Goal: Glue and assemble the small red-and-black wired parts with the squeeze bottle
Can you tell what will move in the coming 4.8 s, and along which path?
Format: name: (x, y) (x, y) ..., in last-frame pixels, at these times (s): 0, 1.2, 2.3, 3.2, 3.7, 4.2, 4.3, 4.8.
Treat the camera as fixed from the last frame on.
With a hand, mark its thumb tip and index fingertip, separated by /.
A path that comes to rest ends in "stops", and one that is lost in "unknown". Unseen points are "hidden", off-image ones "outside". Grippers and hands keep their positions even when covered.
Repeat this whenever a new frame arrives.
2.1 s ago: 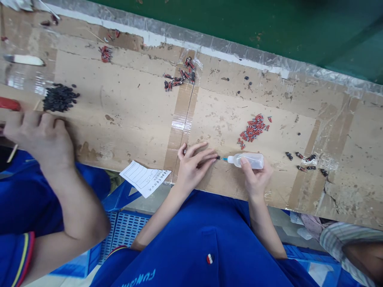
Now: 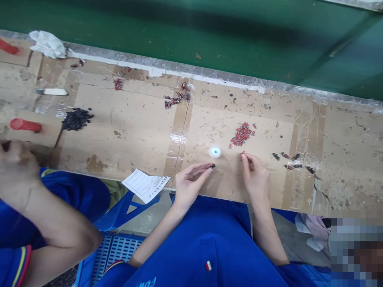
glue squeeze bottle: (215, 152) (215, 152) (215, 152) (215, 152) (215, 152) (215, 152) (215, 153) (234, 159)
small black part: (212, 166) (220, 172) (217, 174) (222, 175) (294, 158) (303, 153) stops
small black part: hidden hidden (118, 135) (118, 135) (118, 135) (111, 136) (126, 139) (199, 155)
small red patterned part: hidden (252, 132) (221, 172) (225, 174) (291, 157) hidden hidden hidden
left hand: (212, 170)/(208, 165) (220, 175)/(216, 170) (217, 178)/(214, 168) (225, 177)/(213, 166) (127, 150)/(108, 153) (126, 131)/(117, 137) (124, 134)/(116, 139) (198, 155)/(199, 154)
right hand: (242, 157)/(238, 157) (248, 131)/(250, 133) (222, 173)/(219, 173) (226, 175)/(221, 174) (291, 159)/(289, 157) (207, 165)/(216, 141) (205, 161)/(209, 144) (226, 166)/(231, 153)

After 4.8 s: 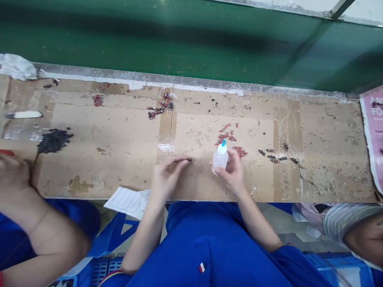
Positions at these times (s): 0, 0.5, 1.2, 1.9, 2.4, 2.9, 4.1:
glue squeeze bottle: (220, 159) (238, 165) (227, 164) (228, 163) (229, 163) (227, 164) (201, 149)
small black part: (189, 160) (204, 166) stops
left hand: (187, 160)/(188, 159) (201, 168)/(204, 164) stops
right hand: (214, 167)/(219, 154) (239, 162)/(231, 160) (223, 162)/(224, 163) (222, 161)/(224, 162) (224, 161)/(225, 162) (223, 162)/(224, 163) (221, 157)/(226, 156)

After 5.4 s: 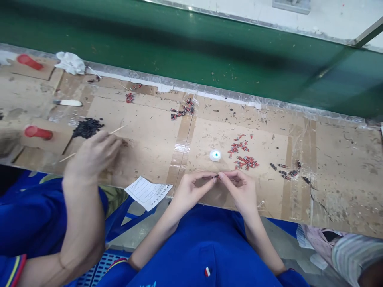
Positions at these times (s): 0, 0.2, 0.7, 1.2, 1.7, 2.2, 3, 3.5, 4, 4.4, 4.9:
glue squeeze bottle: (215, 155) (215, 155) (215, 155) (215, 155) (215, 155) (215, 155) (215, 155) (215, 155) (245, 170) (257, 180) (243, 181)
small black part: (215, 176) (214, 175) (216, 175) (218, 174) (209, 173) (182, 178) (277, 183) (293, 185) stops
small black part: hidden hidden (124, 140) (124, 140) (124, 140) (124, 140) (124, 140) (127, 140) (212, 175) (215, 177) (216, 176)
small red patterned part: (218, 175) (216, 174) (218, 175) (222, 175) (212, 174) (181, 180) (281, 187) hidden hidden hidden hidden
left hand: (216, 180)/(219, 177) (216, 180)/(217, 179) (219, 179)/(220, 178) (221, 177)/(223, 176) (211, 177)/(213, 175) (179, 184)/(185, 182) (186, 165)/(187, 160) (124, 137)/(129, 141) (211, 175)/(211, 175) (212, 177)/(213, 172) (212, 178)/(214, 172)
right hand: (217, 175)/(220, 178) (216, 175)/(220, 177) (217, 175)/(220, 179) (226, 178)/(221, 175) (212, 178)/(210, 176) (176, 186)/(181, 182) (278, 187)/(276, 185) (215, 170)/(230, 150) (235, 175)/(239, 168) (260, 180)/(252, 177) (238, 178)/(240, 178)

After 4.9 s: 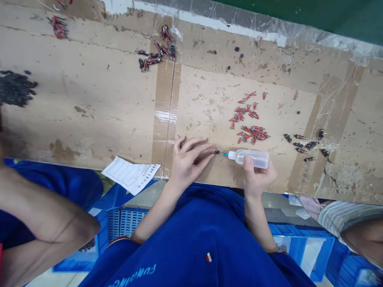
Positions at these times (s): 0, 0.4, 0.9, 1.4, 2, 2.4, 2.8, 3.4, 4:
glue squeeze bottle: (250, 158) (248, 157) (251, 157) (249, 157) (252, 148) (207, 134) stops
small black part: (216, 151) (217, 152) (217, 152) (217, 152) (217, 152) (217, 154) (216, 157) (219, 163) (221, 166)
small red patterned part: hidden hidden hidden hidden hidden hidden (241, 135) (227, 159) (223, 162)
left hand: (211, 153)/(213, 147) (211, 153)/(212, 150) (211, 153)/(213, 150) (211, 153)/(213, 150) (211, 154)/(214, 151) (210, 156)/(210, 154) (212, 159)/(212, 155) (219, 166)/(212, 156) (222, 170)/(212, 157)
right hand: (245, 154)/(246, 154) (242, 153)/(243, 155) (247, 152)/(247, 154) (244, 153)/(244, 154) (238, 150)/(259, 148) (205, 141)/(221, 131) (243, 138)/(238, 138) (229, 159)/(227, 159) (225, 163)/(224, 165)

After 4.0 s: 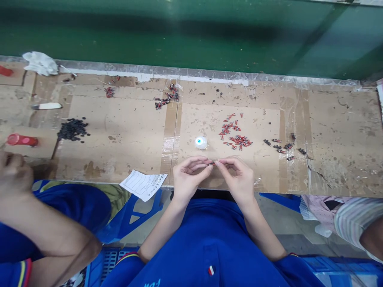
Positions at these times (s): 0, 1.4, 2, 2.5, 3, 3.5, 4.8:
glue squeeze bottle: (201, 143) (201, 143) (201, 143) (201, 143) (251, 157) (241, 162) (240, 161)
small black part: (213, 163) (218, 165) (287, 151) (287, 146) stops
small black part: hidden hidden hidden (135, 135) (213, 164) stops
small red patterned part: (215, 162) (222, 164) (288, 154) hidden hidden hidden hidden
left hand: (214, 167)/(207, 159) (220, 167)/(212, 158) (128, 138)/(133, 131) (134, 134)/(139, 132) (212, 164)/(214, 162) (210, 165)/(211, 162) (209, 165)/(210, 162)
right hand: (216, 162)/(216, 165) (225, 168)/(221, 168) (278, 148)/(282, 143) (198, 147)/(201, 137) (253, 157)/(246, 152) (236, 160)/(239, 159) (236, 157)/(235, 160)

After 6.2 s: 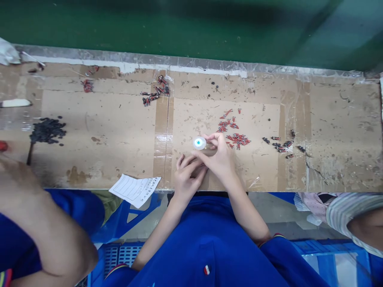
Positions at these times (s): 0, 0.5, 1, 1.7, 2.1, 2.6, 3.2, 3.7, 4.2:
small black part: (211, 163) (211, 163) (210, 163) (209, 164) (207, 168) (209, 173) (212, 175) (213, 178) (223, 169)
small red patterned part: hidden (224, 141) (215, 158) (212, 162) (210, 167) (212, 172) (214, 174) (215, 177) (226, 169)
left hand: (204, 166)/(206, 164) (206, 165)/(208, 163) (206, 165)/(207, 162) (207, 166)/(206, 162) (208, 171)/(202, 163) (209, 176)/(206, 169) (214, 177)/(208, 170) (215, 180)/(210, 173) (218, 179)/(206, 158)
right hand: (193, 151)/(206, 141) (223, 139)/(221, 142) (216, 162)/(212, 161) (214, 163)/(210, 164) (211, 170)/(209, 170) (215, 173)/(211, 174) (215, 175)/(213, 172) (215, 180)/(217, 171) (230, 169)/(232, 160)

